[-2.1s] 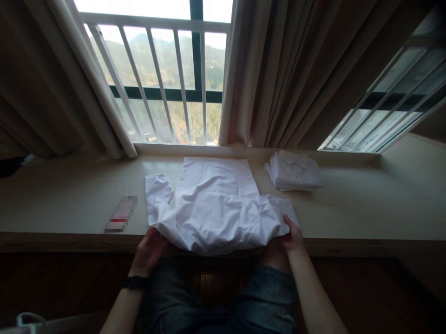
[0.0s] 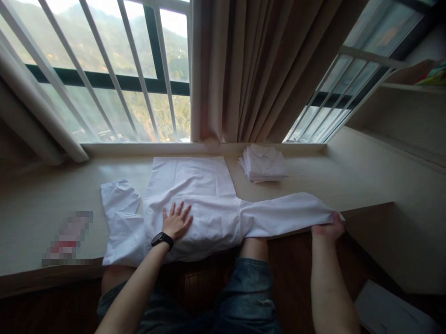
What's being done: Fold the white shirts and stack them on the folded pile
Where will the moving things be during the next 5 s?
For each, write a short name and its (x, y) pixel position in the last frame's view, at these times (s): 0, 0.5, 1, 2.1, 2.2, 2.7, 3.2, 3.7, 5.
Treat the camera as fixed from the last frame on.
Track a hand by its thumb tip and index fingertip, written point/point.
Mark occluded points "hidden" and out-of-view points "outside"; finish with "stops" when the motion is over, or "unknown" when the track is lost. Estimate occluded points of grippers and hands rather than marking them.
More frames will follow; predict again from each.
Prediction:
white long-sleeved shirt: (194, 210) (193, 209) (192, 207) (197, 203) (199, 204) (190, 205) (181, 207) (188, 205) (190, 210)
right hand: (336, 214)/(335, 210) (351, 176)/(350, 168) (369, 177)/(370, 166) (367, 152)/(367, 155) (349, 151)/(349, 148) (242, 143)/(244, 135) (186, 147)/(189, 144) (181, 165)/(179, 158) (232, 247)/(231, 250)

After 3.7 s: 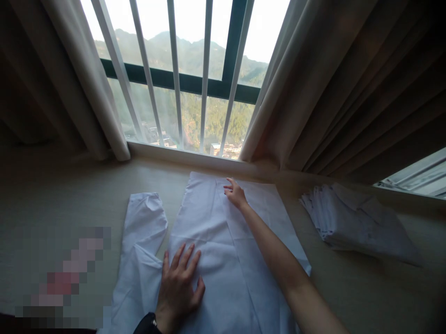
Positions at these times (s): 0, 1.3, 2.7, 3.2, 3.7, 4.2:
left hand: (196, 279)/(204, 250) (205, 279)/(207, 258) (223, 204)/(219, 196) (223, 190)/(221, 179) unknown
right hand: (226, 191)/(226, 180) outside (308, 275)/(305, 274) (304, 273)/(304, 270) (308, 275)/(312, 263) outside

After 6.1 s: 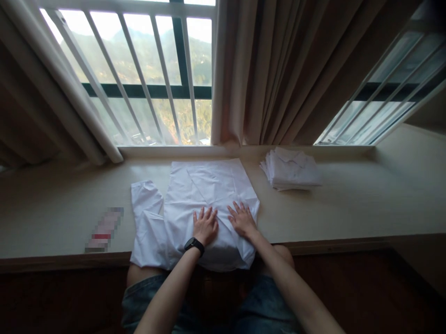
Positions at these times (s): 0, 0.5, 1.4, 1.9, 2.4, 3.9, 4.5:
white long-sleeved shirt: (208, 210) (210, 212) (211, 214) (213, 215) (214, 213) (212, 217) (214, 209)
left hand: (217, 222)/(218, 211) (209, 223)/(210, 211) (142, 246)/(136, 238) (125, 256)/(120, 257) (144, 236)/(144, 233) (116, 211)/(108, 206) (190, 255)/(192, 236)
right hand: (229, 217)/(228, 206) (227, 220)/(225, 210) (203, 199)/(204, 190) (209, 203)/(212, 194) (207, 229)/(204, 220) (207, 229)/(205, 220) (216, 220)/(217, 208)

